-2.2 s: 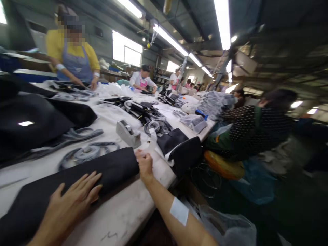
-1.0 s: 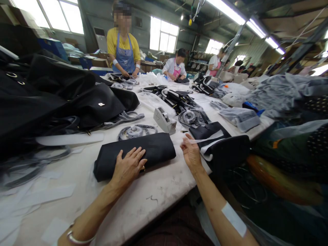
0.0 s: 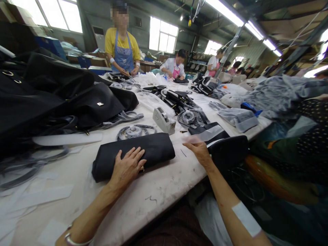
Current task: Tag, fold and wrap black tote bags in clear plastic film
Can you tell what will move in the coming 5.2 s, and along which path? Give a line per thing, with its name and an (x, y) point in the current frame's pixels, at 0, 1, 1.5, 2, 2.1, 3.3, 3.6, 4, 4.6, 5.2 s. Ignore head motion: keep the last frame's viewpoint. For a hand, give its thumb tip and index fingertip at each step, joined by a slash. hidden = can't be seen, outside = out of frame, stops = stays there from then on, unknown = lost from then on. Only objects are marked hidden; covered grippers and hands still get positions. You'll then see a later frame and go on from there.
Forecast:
clear plastic film strip: (200, 137) (191, 139) (147, 153) (148, 151) (148, 151) (147, 153) (148, 151) (144, 153) (139, 154) (143, 156)
left hand: (142, 159)/(144, 151) (144, 160)/(146, 152) (139, 160)/(142, 150) (141, 153)/(139, 151) (138, 151)/(138, 153) (127, 150)/(121, 155) (126, 153)/(125, 156) (114, 155)/(112, 156) (83, 193)/(71, 200) (130, 153)/(133, 151)
right hand: (185, 144)/(186, 142) (183, 134)/(176, 134) (145, 155)/(141, 144) (143, 156)/(141, 145) (144, 155)/(140, 145) (132, 171)/(130, 157) (132, 171)/(130, 156) (132, 171)/(131, 157) stops

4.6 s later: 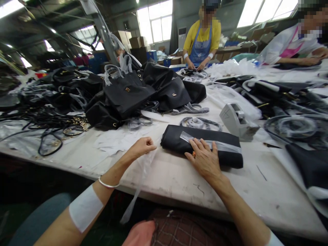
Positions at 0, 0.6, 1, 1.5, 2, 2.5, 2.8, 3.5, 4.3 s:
left hand: (157, 147)/(152, 147) (191, 137)/(193, 136) (169, 132)/(171, 130) (192, 139)/(189, 139) (192, 138)/(192, 139) (193, 137)/(192, 139) (193, 137)/(192, 138) stops
right hand: (188, 152)/(191, 140) (189, 151)/(190, 141) (189, 152)/(190, 141) (188, 151)/(190, 141) (198, 144)/(206, 138) (208, 139)/(210, 135) (243, 139)/(252, 143) (241, 139)/(250, 142) (237, 139)/(245, 144)

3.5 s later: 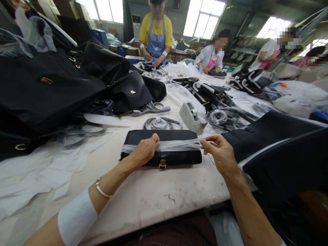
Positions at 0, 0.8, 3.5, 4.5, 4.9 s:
clear plastic film strip: (164, 146) (165, 144) (157, 145) (162, 146) (155, 145)
left hand: (158, 142)/(157, 144) (159, 141)/(155, 144) (157, 146)/(161, 143) (160, 142)/(157, 145) (146, 138)/(140, 139)
right hand: (200, 140)/(206, 140) (198, 142)/(204, 144) (153, 147)/(160, 132) (168, 154)/(174, 138) unknown

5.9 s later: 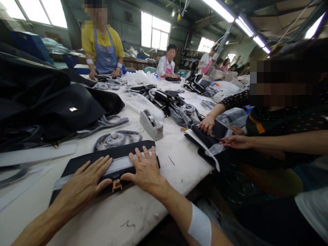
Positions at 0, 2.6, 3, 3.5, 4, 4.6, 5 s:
clear plastic film strip: (114, 165) (115, 170) (117, 166) (115, 172) (117, 173) (117, 176) (117, 173)
left hand: (111, 180)/(113, 161) (92, 175)/(93, 163) (54, 174)/(66, 165) (54, 199)/(59, 190) (99, 173)/(98, 174) (100, 177)/(94, 182) (105, 181)/(107, 174)

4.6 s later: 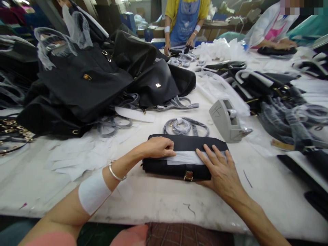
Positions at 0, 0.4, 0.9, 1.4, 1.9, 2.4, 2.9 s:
left hand: (174, 153)/(169, 154) (180, 160)/(181, 155) (189, 176)/(195, 165) (189, 173)/(196, 164) (197, 170)/(210, 159) (202, 172)/(216, 160) (199, 173)/(214, 161)
right hand: (198, 174)/(197, 151) (197, 174)/(197, 150) (205, 178)/(205, 153) (190, 189)/(192, 157) (199, 178)/(199, 156) (218, 180)/(223, 155) (251, 121)/(245, 126)

